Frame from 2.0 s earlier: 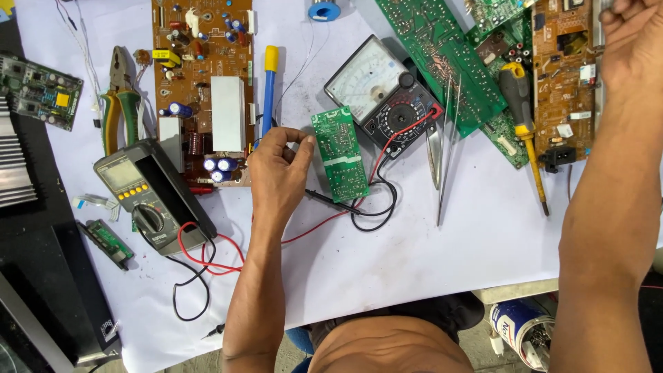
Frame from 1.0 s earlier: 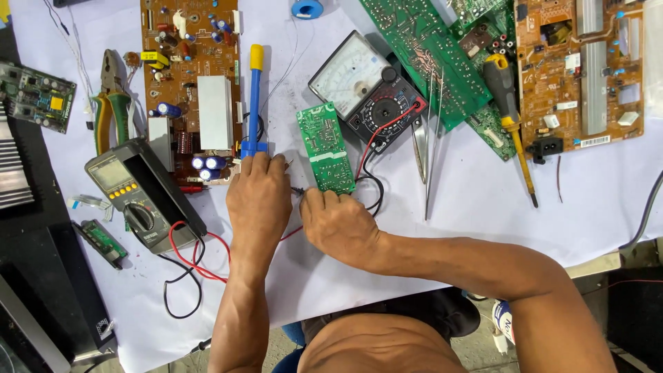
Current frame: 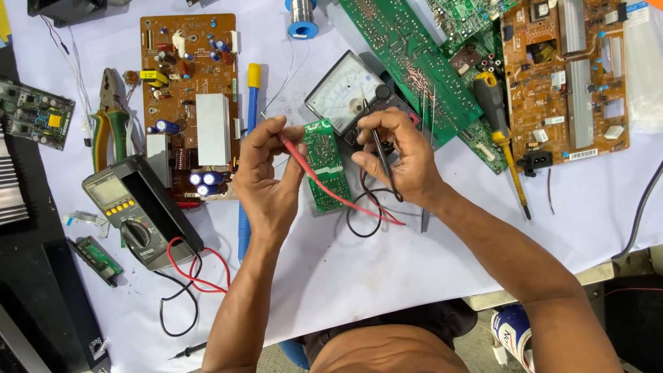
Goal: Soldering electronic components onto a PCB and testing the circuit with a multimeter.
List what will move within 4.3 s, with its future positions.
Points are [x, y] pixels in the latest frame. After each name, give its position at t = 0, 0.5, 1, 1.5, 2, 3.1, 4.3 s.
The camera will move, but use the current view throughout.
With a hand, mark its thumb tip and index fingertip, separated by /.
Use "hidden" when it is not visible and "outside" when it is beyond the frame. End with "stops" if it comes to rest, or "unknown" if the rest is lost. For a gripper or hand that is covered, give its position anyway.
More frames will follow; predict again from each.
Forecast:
black multimeter probe: [380, 153] [363, 158] [363, 169] [365, 172] [361, 172] [363, 172] [369, 172]
left hand: [303, 147]/[281, 120] [307, 147]/[302, 138] [308, 146]/[306, 140] [310, 149]/[309, 144] stops
right hand: [356, 155]/[363, 121] [340, 153]/[341, 132] [335, 162]/[335, 152] [335, 166]/[335, 156] [334, 168]/[333, 155] [337, 165]/[335, 154] [342, 166]/[338, 157]

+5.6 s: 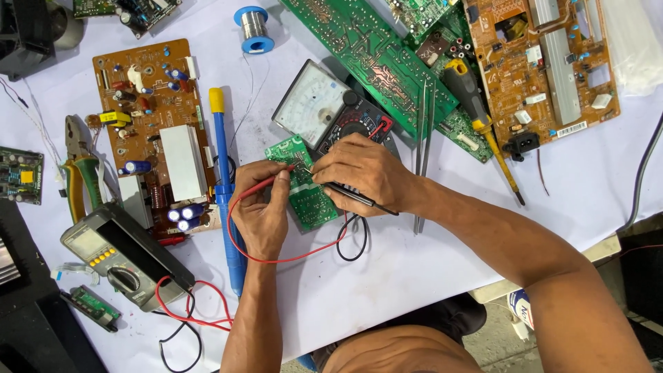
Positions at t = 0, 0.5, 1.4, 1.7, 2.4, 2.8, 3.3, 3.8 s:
right hand: [321, 190]/[316, 184] [316, 186]/[314, 175] [316, 184]/[309, 175] [317, 184]/[309, 178] [320, 185]/[313, 179] [317, 185]/[310, 179] [311, 191]/[301, 178] [313, 182]/[302, 173]

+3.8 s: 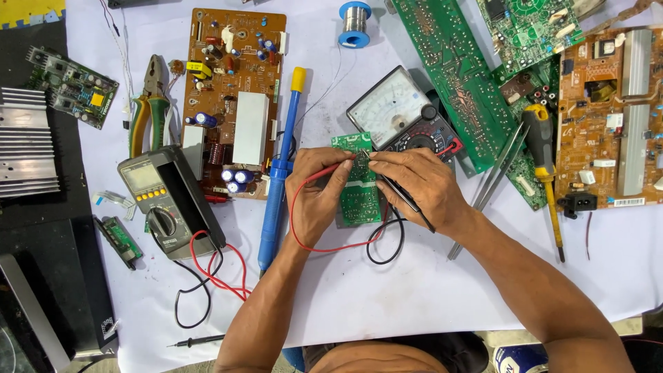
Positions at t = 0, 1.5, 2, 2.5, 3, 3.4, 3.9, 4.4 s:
red multimeter probe: [326, 171] [324, 173] [320, 168] stops
left hand: [350, 160]/[349, 157] [350, 171]/[350, 164] [347, 166]/[346, 159] [343, 163]/[342, 156] stops
right hand: [377, 180]/[370, 168] [379, 195]/[372, 186] [379, 193]/[372, 183] [373, 187]/[368, 176] [372, 189]/[367, 179] [374, 194]/[367, 185] [372, 189]/[367, 178] [377, 189]/[370, 180]

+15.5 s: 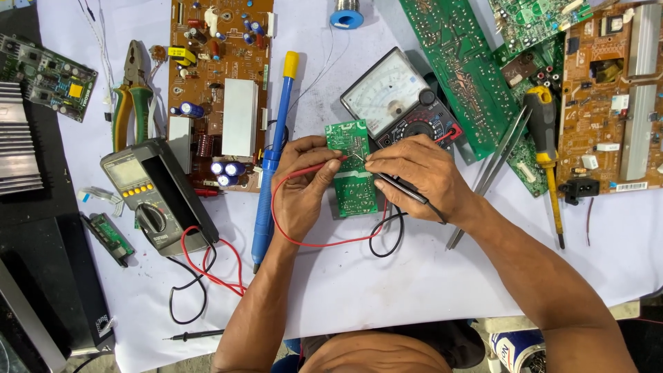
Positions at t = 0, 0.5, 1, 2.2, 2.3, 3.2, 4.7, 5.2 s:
red multimeter probe: [314, 168] [316, 169] [314, 168] [302, 167] [300, 165] stops
left hand: [335, 160]/[335, 150] [337, 159]/[335, 147] [336, 160]/[336, 151] [328, 159]/[328, 156] [324, 158]/[326, 155] [321, 157]/[322, 158] [319, 154]/[322, 153] [321, 156]/[324, 158]

